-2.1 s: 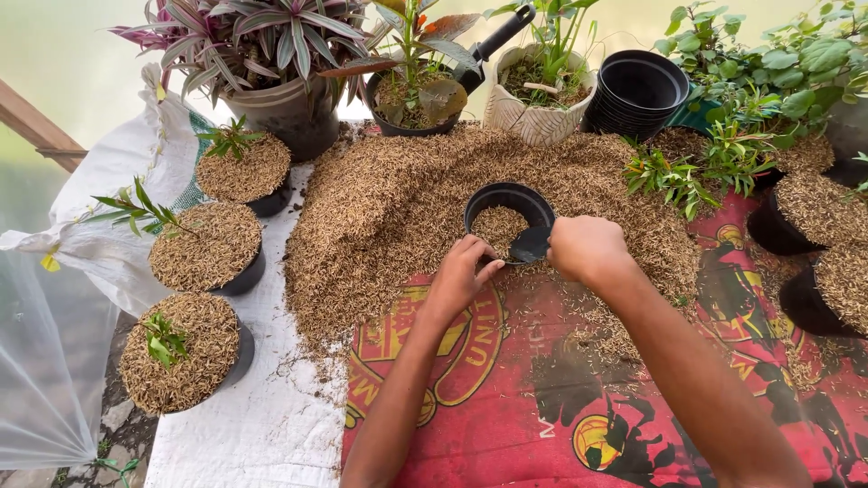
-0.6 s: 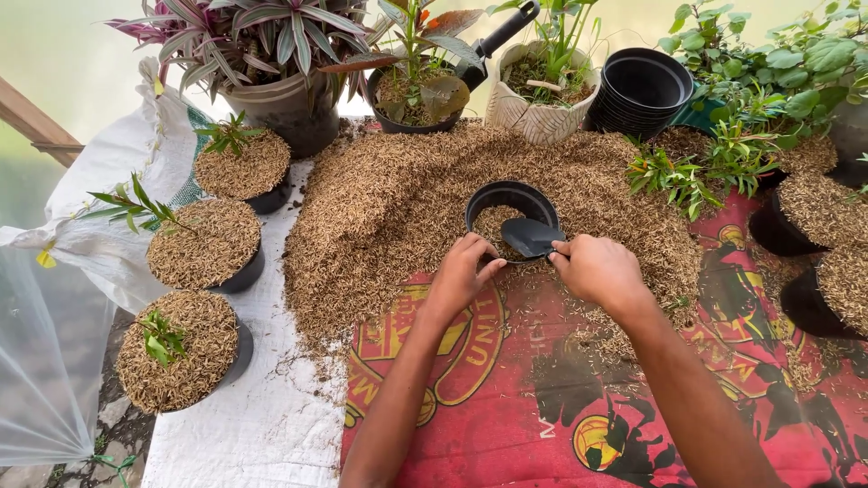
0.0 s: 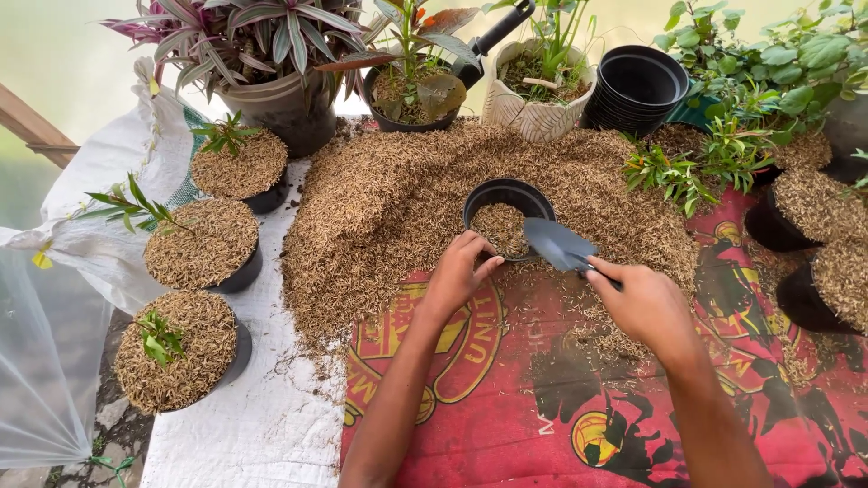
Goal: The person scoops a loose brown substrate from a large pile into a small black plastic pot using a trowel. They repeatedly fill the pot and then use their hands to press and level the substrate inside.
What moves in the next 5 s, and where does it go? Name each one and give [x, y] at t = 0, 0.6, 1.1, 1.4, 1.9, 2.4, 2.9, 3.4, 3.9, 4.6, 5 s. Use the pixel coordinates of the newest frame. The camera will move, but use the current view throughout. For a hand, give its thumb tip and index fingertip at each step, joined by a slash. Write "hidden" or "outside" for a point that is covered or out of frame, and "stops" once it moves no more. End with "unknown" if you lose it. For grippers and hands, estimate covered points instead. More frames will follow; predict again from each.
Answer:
dark garden trowel with black handle: [568, 251] [579, 292] [605, 267] [572, 245] [589, 315] [578, 276] [602, 265] [562, 228] [543, 241] [533, 227] [541, 226]
right hand: [588, 274]/[585, 263] [594, 322]/[594, 306] [618, 307]/[623, 289] [588, 285]/[592, 265] [611, 348]/[611, 330] [585, 305]/[588, 290] [625, 303]/[626, 283] [585, 256]/[580, 240] [568, 257]/[565, 242] [560, 246]/[556, 231] [557, 249]/[554, 236]

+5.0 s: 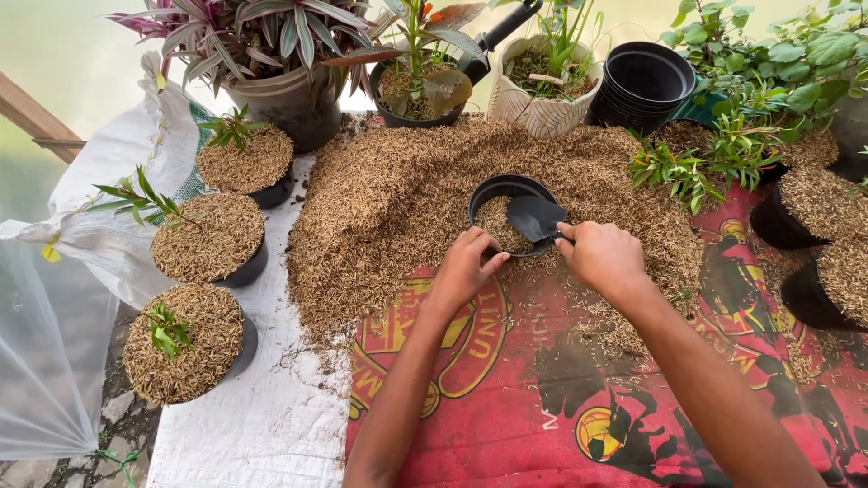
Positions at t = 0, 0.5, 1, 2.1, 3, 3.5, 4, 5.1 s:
dark garden trowel with black handle: [545, 222] [547, 225] [558, 238] [530, 233] [539, 238] [551, 243] [544, 235] [546, 230]
right hand: [561, 245]/[558, 233] [568, 242]/[566, 229] [579, 246]/[577, 239] [552, 256]/[545, 245] [560, 252]/[557, 248] [568, 249]/[566, 249] [571, 235]/[563, 236] [569, 242]/[563, 235]

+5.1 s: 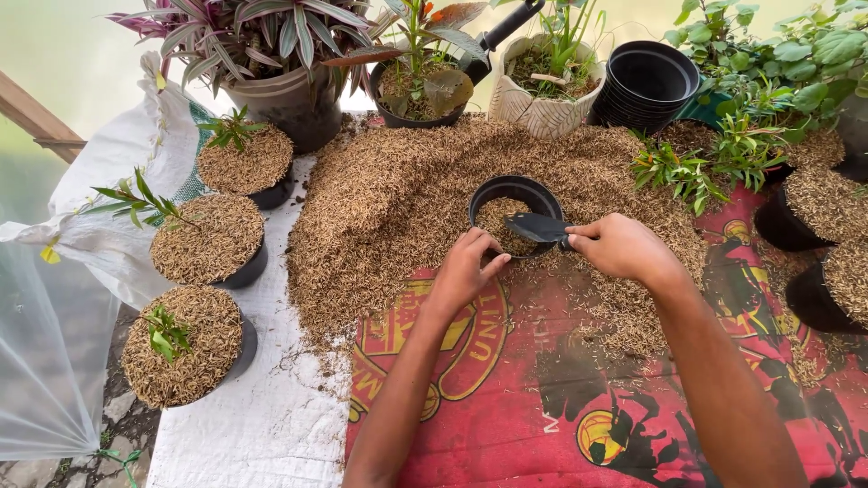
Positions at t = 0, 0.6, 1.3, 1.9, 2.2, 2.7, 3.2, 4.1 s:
dark garden trowel with black handle: [548, 230] [563, 245] [578, 279] [607, 254] [564, 229] [595, 307] [588, 272] [566, 235]
right hand: [571, 243]/[565, 236] [586, 264]/[579, 254] [589, 309]/[591, 292] [625, 296]/[625, 274] [584, 273]/[582, 250] [621, 341]/[617, 322] [599, 305]/[602, 288] [593, 262]/[588, 244]

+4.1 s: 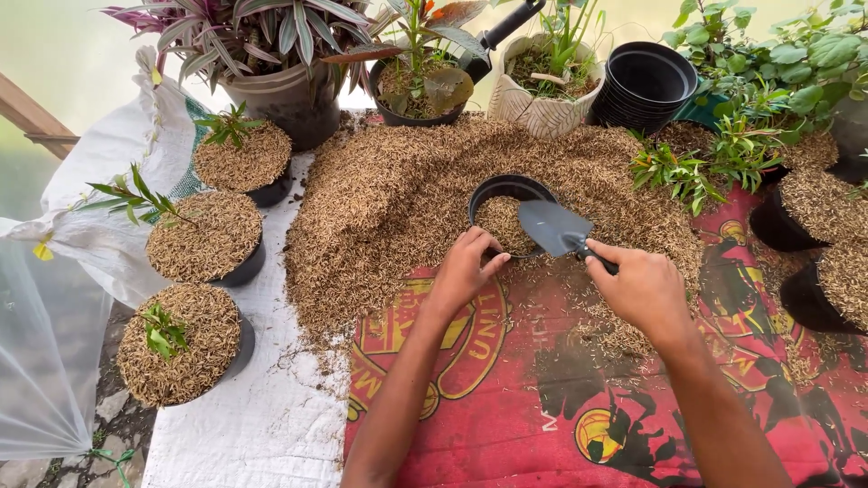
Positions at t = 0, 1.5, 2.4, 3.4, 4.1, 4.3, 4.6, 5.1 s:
dark garden trowel with black handle: [564, 235] [536, 230] [554, 235] [550, 238] [541, 233] [547, 233] [560, 232] [543, 242]
right hand: [591, 262]/[586, 244] [567, 252]/[559, 234] [566, 248]/[568, 241] [565, 237]/[580, 237] [560, 246]/[562, 240] [566, 245]/[565, 239] [574, 239]/[577, 244] [567, 254]/[562, 248]

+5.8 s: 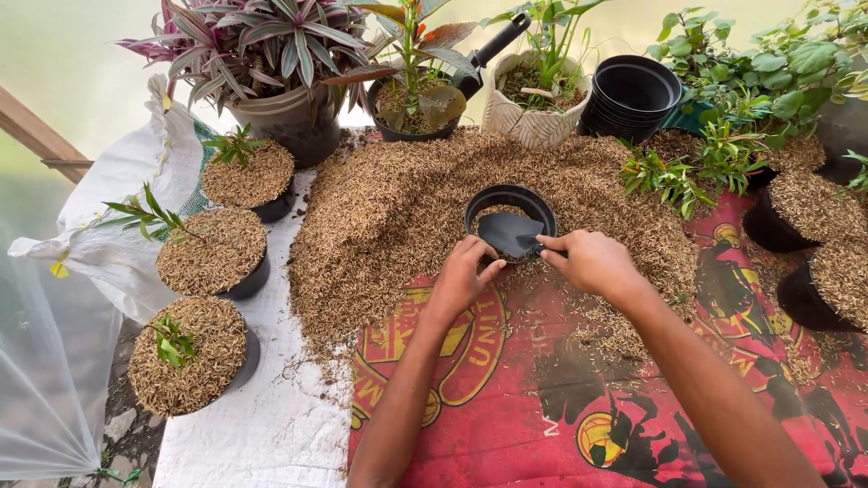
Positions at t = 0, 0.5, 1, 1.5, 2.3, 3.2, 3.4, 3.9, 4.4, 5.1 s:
dark garden trowel with black handle: [521, 237] [531, 248] [540, 249] [548, 242] [533, 246] [578, 298] [571, 279] [598, 257] [579, 238] [582, 269]
right hand: [544, 261]/[539, 247] [554, 267]/[547, 257] [560, 265]/[554, 258] [565, 259]/[560, 252] [550, 264]/[545, 257] [603, 327]/[598, 312] [589, 310]/[586, 294] [616, 298]/[620, 281] [592, 276]/[601, 259] [592, 297]/[597, 286]

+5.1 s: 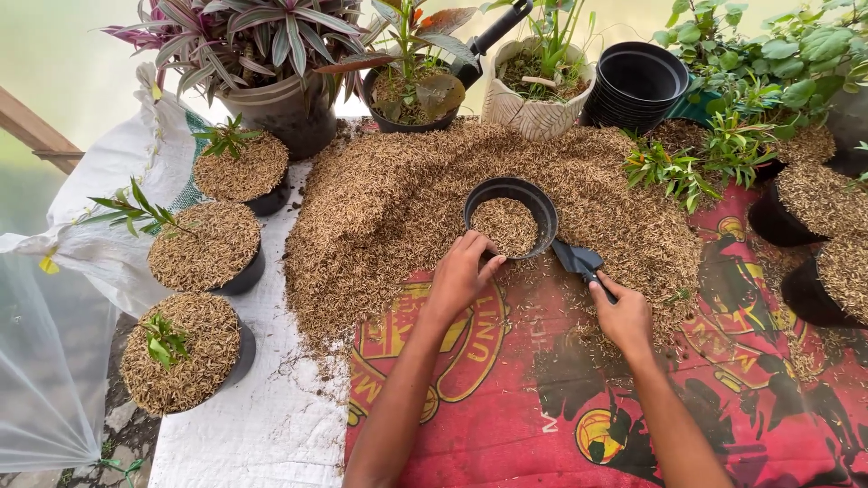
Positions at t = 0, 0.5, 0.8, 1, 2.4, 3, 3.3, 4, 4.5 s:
dark garden trowel with black handle: [583, 263] [606, 250] [570, 230] [560, 226] [528, 226] [529, 229] [526, 229] [534, 220] [550, 229]
right hand: [593, 292]/[598, 280] [624, 286]/[628, 270] [587, 262]/[593, 245] [585, 256]/[586, 236] [533, 237]/[552, 226] [536, 238]/[556, 230] [539, 237]/[554, 234] [556, 233]/[555, 221] [574, 241]/[572, 227]

